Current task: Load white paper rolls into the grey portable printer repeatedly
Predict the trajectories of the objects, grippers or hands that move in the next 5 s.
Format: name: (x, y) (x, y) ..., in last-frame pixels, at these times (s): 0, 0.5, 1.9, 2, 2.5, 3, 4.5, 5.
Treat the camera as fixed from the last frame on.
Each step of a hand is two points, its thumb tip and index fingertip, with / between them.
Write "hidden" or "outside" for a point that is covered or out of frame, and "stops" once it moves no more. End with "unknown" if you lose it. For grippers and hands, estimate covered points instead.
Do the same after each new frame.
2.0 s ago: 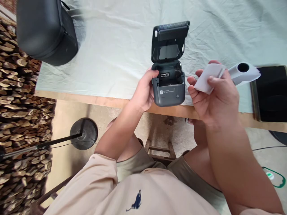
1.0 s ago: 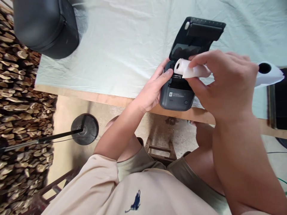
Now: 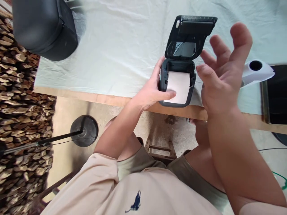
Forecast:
grey portable printer: (178, 82) (177, 81) (179, 81) (183, 80) (185, 85) (184, 86) (179, 80) (180, 80)
white paper roll with small core: (178, 84) (180, 94) (177, 88) (184, 75) (188, 81) (190, 81) (214, 80) (214, 80)
white paper roll with large core: (256, 72) (256, 72) (256, 72) (256, 72) (256, 72) (256, 72) (256, 72) (228, 72)
left hand: (180, 93)/(167, 55) (177, 86)/(167, 55) (159, 61)/(181, 67) (171, 65)/(186, 71) (180, 73)/(185, 75) (185, 76)/(187, 75) (164, 68)/(181, 73) (167, 67)/(181, 70)

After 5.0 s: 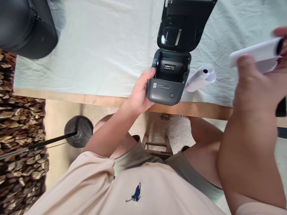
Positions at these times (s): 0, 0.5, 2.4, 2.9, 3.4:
grey portable printer: (168, 78) (170, 80) (163, 81) (170, 86) (170, 89)
white paper roll with large core: (214, 69) (183, 70) (156, 99) (168, 87) (170, 91)
left hand: (153, 65)/(168, 68) (163, 70)/(171, 70) (141, 74)/(144, 85) (155, 75)/(162, 81) (161, 76)/(169, 82)

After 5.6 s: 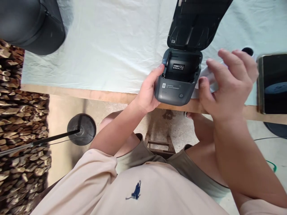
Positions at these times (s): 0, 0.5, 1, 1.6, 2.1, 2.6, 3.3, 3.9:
grey portable printer: (178, 77) (178, 77) (178, 77) (179, 81) (180, 78) (185, 79) (182, 79) (185, 80)
white paper roll with small core: (208, 76) (220, 68) (246, 49) (188, 68) (181, 77) (185, 93) (179, 92) (181, 95)
left hand: (164, 62)/(180, 69) (164, 63)/(179, 69) (164, 63)/(177, 69) (170, 67)/(177, 72) (177, 79)/(177, 71) (179, 92)/(177, 61) (163, 66)/(175, 76) (169, 68)/(175, 77)

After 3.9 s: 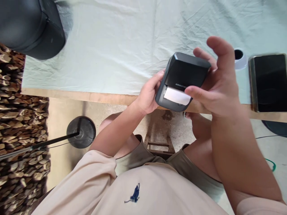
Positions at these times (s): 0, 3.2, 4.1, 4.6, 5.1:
grey portable printer: (180, 82) (166, 72) (167, 76) (165, 74) (162, 75)
white paper roll with small core: (177, 96) (189, 69) stops
white paper roll with large core: (239, 59) (236, 38) (168, 80) (164, 87) (158, 92)
left hand: (165, 70)/(171, 78) (153, 60)/(161, 57) (167, 83)/(164, 66) (153, 69)/(159, 61) (139, 66)/(154, 68)
right hand: (185, 90)/(206, 41) (240, 47)/(245, 7) (187, 63)/(212, 6) (195, 60)/(202, 31) (168, 79)/(180, 50)

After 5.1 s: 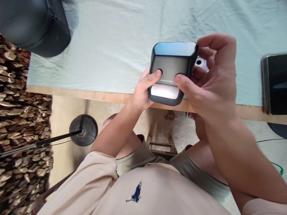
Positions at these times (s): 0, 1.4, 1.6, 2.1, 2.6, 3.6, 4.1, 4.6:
grey portable printer: (171, 73) (179, 81) (178, 81) (177, 80) (176, 75) stops
white paper roll with small core: (200, 64) (200, 64) (200, 64) (200, 64) (200, 64) (210, 62) (231, 42) (207, 55)
white paper roll with large core: (165, 91) (181, 80) (180, 84) (225, 65) (268, 46) (249, 56) stops
left hand: (147, 64)/(161, 66) (173, 71)/(183, 67) (174, 72)/(183, 66) (171, 68)/(177, 67) (165, 63)/(180, 64) (162, 65)/(177, 61) (162, 63)/(177, 67) (166, 63)/(174, 68)
right hand: (178, 78)/(194, 46) (186, 79)/(187, 67) (186, 86)/(187, 74) unknown

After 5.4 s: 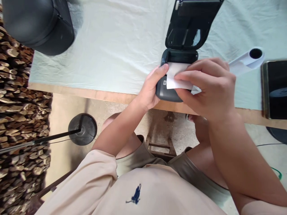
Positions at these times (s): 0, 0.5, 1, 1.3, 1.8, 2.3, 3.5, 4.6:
grey portable printer: (177, 76) (182, 78) (181, 76) (182, 77) (181, 76) (185, 80) (182, 86) (182, 77)
white paper roll with small core: (178, 75) (183, 82) (178, 89) (178, 94) (177, 89) (190, 79) (189, 83) (219, 83)
left hand: (170, 65)/(175, 71) (180, 78)/(178, 65) (169, 61)/(179, 66) (176, 65)/(179, 69) (163, 69)/(165, 75) (178, 68)/(184, 68) (182, 76)/(185, 70) (173, 65)/(179, 68)
right hand: (179, 84)/(180, 81) (205, 69)/(252, 13) (192, 75)/(202, 53) (181, 86)/(201, 51) (185, 87)/(205, 41) (253, 39)/(254, 35) (191, 88)/(190, 72) (204, 93)/(228, 70)

